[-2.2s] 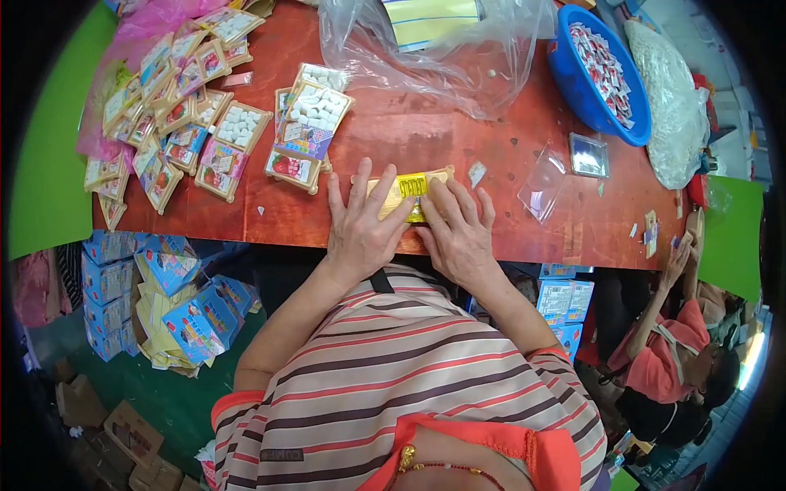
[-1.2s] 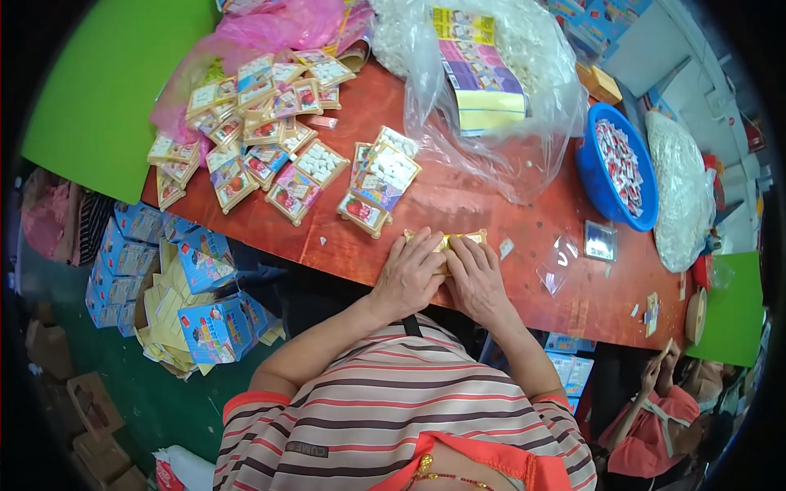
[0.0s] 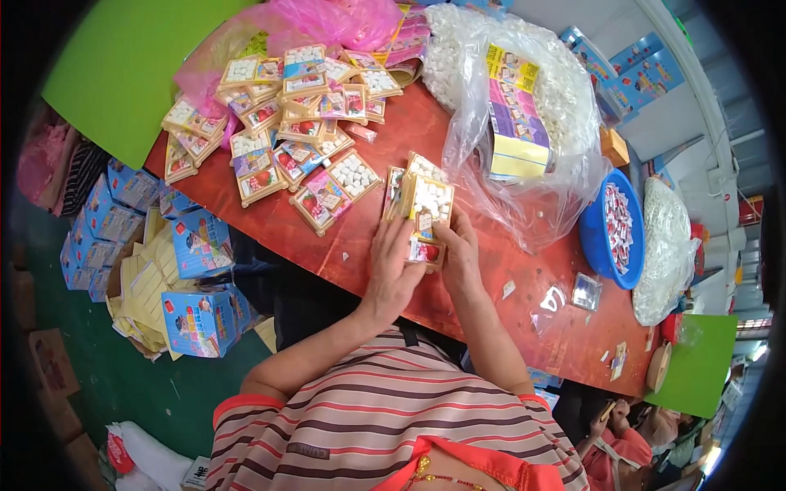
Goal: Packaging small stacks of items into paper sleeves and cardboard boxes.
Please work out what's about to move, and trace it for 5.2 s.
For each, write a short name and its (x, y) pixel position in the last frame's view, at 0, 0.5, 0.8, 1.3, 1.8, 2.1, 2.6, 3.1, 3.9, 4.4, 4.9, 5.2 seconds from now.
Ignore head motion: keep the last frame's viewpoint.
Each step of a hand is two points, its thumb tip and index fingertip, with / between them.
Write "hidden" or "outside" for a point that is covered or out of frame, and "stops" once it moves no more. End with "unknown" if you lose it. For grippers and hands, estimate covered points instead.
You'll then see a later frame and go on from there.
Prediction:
candy pack with yellow label: (427, 221) (434, 182) (428, 187) (413, 210) (425, 238) (428, 261) (420, 273) (319, 275) (285, 283) (282, 288) (325, 284) (342, 268)
stack of candy packs: (411, 203) (423, 193) (422, 194) (411, 212) (424, 226) (431, 239) (422, 254) (325, 261) (299, 270) (297, 273) (344, 271) (347, 262)
candy pack with pink label: (336, 190) (336, 190) (336, 190) (336, 190) (336, 190) (336, 190) (336, 190) (336, 190) (349, 236) (394, 231) (403, 257) (446, 248)
left hand: (420, 263)/(409, 223) (426, 210)/(423, 172) (431, 228)/(425, 185) (406, 222)/(393, 196) (412, 248)/(387, 206) (417, 270)/(401, 212) (414, 283)/(406, 227) (313, 286)/(309, 237) (276, 292)/(284, 248) (267, 296)/(279, 247) (313, 292)/(340, 242) (335, 272)/(341, 228)
right hand: (438, 221)/(439, 200) (445, 183)/(440, 166) (439, 189)/(442, 166) (423, 212)/(428, 183) (436, 249)/(425, 208) (425, 272)/(441, 219) (411, 283)/(412, 248) (366, 279)/(367, 211) (351, 250)/(364, 208) (418, 233)/(385, 220) (435, 245)/(399, 237) (479, 237)/(431, 223)

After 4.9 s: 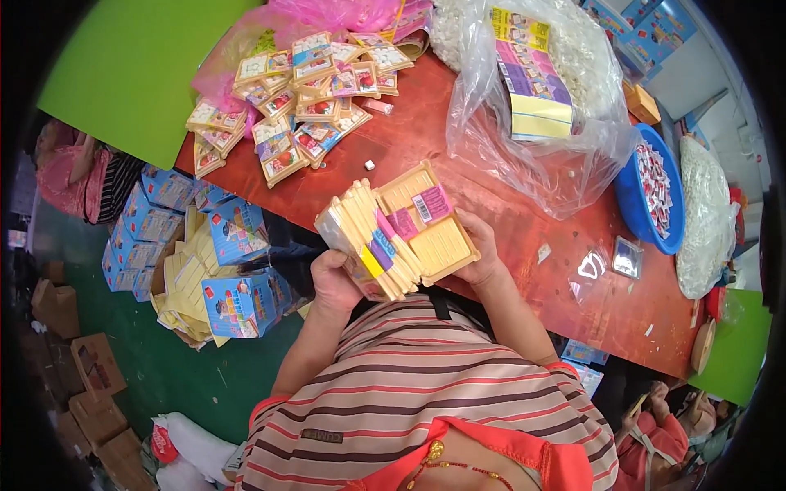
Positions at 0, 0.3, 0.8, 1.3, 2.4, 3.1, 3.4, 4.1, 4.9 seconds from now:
candy pack with yellow label: (350, 254) (366, 238) (408, 172) (406, 139) (427, 184) (399, 165) (418, 179) (563, 275) (627, 267)
stack of candy packs: (368, 241) (370, 232) (410, 169) (408, 139) (435, 181) (414, 167) (437, 180) (581, 251) (633, 254)
candy pack with pink label: (426, 222) (467, 209) (497, 228) (492, 216) hidden (476, 191) stops
blue cardboard box with lid: hidden hidden outside outside outside (600, 174) (560, 266) (622, 277) (559, 265)
left hand: (338, 262)/(363, 213) (358, 240)/(363, 199) (406, 169)/(407, 136) (404, 131)/(418, 119) (417, 175)/(450, 165) (393, 160)/(422, 144) (407, 176)/(437, 140) (556, 287)/(574, 230) (526, 235)/(539, 193)
right hand: (459, 209)/(422, 204) (502, 197)/(453, 187) (525, 225)/(485, 208) (513, 212)/(481, 204) outside (629, 260)/(638, 242) (571, 328)/(573, 313) (564, 314)/(620, 254) (625, 279)/(652, 244)

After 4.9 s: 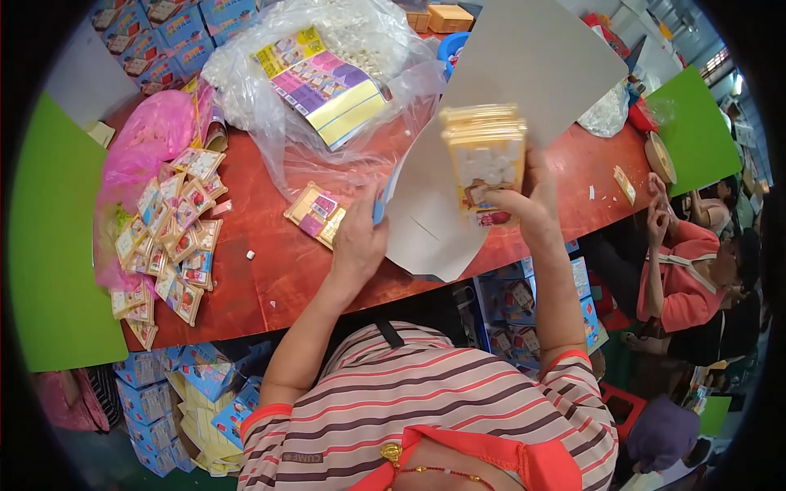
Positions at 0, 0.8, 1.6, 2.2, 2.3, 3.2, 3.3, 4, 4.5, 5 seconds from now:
candy pack with yellow label: (488, 179) (458, 217) (451, 231) (448, 212) (444, 220) (440, 221) (439, 217) (425, 220) (413, 225) (428, 219)
stack of candy packs: (485, 163) (458, 217) (452, 231) (445, 220) (443, 223) (447, 215) (446, 214) (436, 217) (429, 220) (436, 216)
blue cardboard box with lid: (436, 221) (460, 236) (458, 243) (451, 235) (448, 234) (438, 216) (439, 214) (419, 211) stops
left hand: (387, 221)/(373, 181) (405, 219)/(412, 186) (403, 252)/(403, 222) (399, 236)/(399, 208) (392, 248)/(388, 217) (430, 242)/(430, 215) (427, 238)/(430, 211) (418, 218)/(427, 204) (402, 210)/(391, 218) (426, 197)/(435, 212)
right hand: (490, 193)/(502, 138) (456, 212)/(446, 205) (451, 237)/(449, 206) (450, 217)/(440, 201) (450, 223)/(439, 201) (554, 184)/(546, 164) (528, 186)/(499, 170) (474, 217)/(482, 187) (485, 212)/(480, 201) (484, 214)/(477, 202)

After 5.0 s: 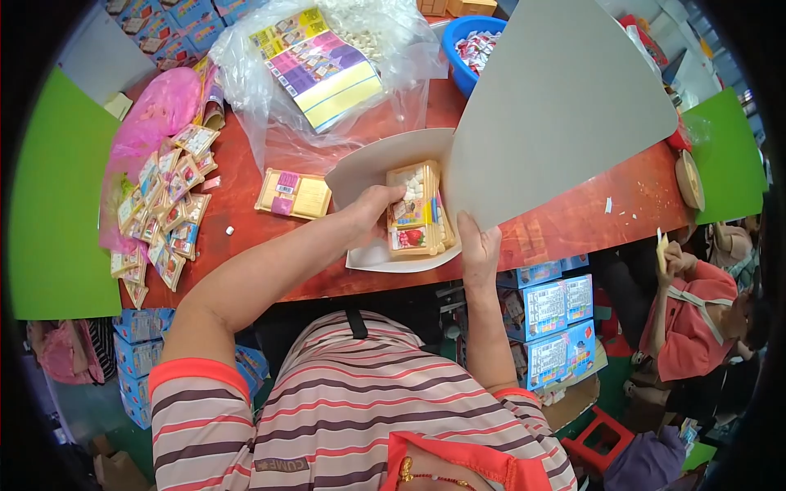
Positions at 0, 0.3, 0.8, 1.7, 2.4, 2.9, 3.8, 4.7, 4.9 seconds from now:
candy pack with yellow label: (409, 212) (407, 211) (408, 212) (397, 214) (411, 211) (408, 200) (422, 220) (424, 187) (424, 187)
stack of candy packs: (418, 210) (417, 211) (416, 212) (406, 217) (411, 213) (406, 202) (422, 220) (420, 188) (420, 188)
blue cardboard box with lid: (398, 200) (396, 201) (398, 201) (394, 208) (395, 211) (402, 209) (395, 212) (414, 201) (414, 201)
left hand: (407, 188)/(419, 205) (406, 185)/(419, 199) (412, 180)/(424, 190) (403, 181)/(419, 196) (396, 183)/(406, 203) (399, 234)/(399, 242) (411, 236)/(429, 192) (284, 210)/(277, 189) (284, 209)/(278, 193)
right hand: (464, 214)/(459, 200) (463, 213)/(458, 200) (462, 217)/(461, 196) (457, 212)/(458, 186) (452, 210)/(451, 188) (448, 207)/(451, 185) (458, 209)/(457, 188) (312, 276)/(294, 243) (296, 216)/(287, 191)

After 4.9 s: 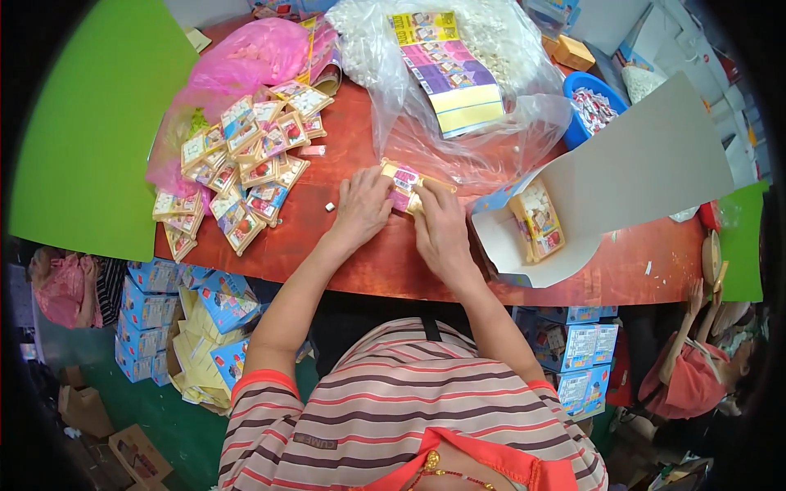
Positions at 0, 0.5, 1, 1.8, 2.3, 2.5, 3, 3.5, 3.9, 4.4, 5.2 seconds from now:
candy pack with pink label: (413, 193) (404, 203) (405, 206) (403, 203) (405, 207) (405, 208) (403, 206) (400, 206) (401, 204) (395, 204) (300, 258)
left hand: (390, 201)/(389, 184) (387, 208)/(387, 202) (388, 203)/(387, 199) (383, 205)/(383, 200) (389, 199)/(387, 196) (393, 198)/(392, 193) (387, 196)/(391, 175) (385, 189)/(393, 170) (390, 191)/(394, 169) (379, 182)/(384, 161) (297, 260)/(313, 229)
right hand: (419, 214)/(418, 187) (414, 207)/(412, 186) (408, 207)/(409, 194) (405, 206)/(408, 198) (415, 192)/(416, 188) (412, 193)/(415, 190) (409, 200)/(412, 198) (398, 214)/(404, 205) (398, 230)/(395, 218) (403, 216)/(413, 184) (326, 234)/(314, 204)

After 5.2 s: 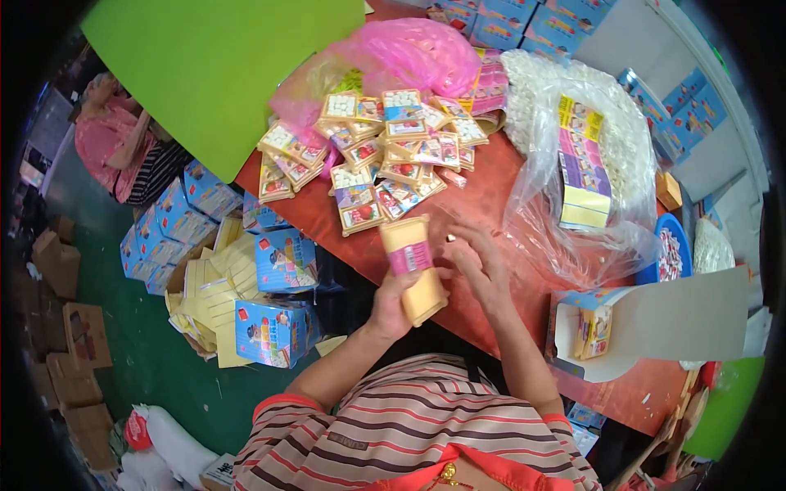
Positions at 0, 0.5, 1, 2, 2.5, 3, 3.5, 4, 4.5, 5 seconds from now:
candy pack with pink label: (414, 269) (334, 288) (387, 304) (428, 270) (432, 277) (431, 277) (357, 266) (343, 263) (397, 266) (436, 280)
candy pack with purple label: (356, 198) (355, 192) (454, 226) (450, 273) (456, 278) (453, 286) (373, 269) (363, 266) (417, 272) (444, 286)
candy pack with blue label: (407, 193) (407, 193) (407, 193) (407, 193) (407, 193) (407, 193) (407, 193) (406, 209) (461, 254) (449, 284)
left hand: (416, 271)/(434, 248) (314, 281)/(345, 253) (384, 304)/(393, 279) (430, 275)/(436, 248) (443, 282)/(445, 253) (443, 292)/(442, 261) (360, 275)/(376, 248) (350, 272)/(360, 247) (412, 273)/(411, 246) (432, 284)/(437, 258)
right hand: (449, 260)/(449, 228) (371, 218)/(354, 190) (487, 237)/(476, 220) (478, 309)/(478, 298) (474, 295)/(478, 283) (460, 295)/(461, 279) (412, 230)/(406, 205) (415, 232)/(391, 190) (464, 240)/(454, 228) (450, 277)/(462, 228)

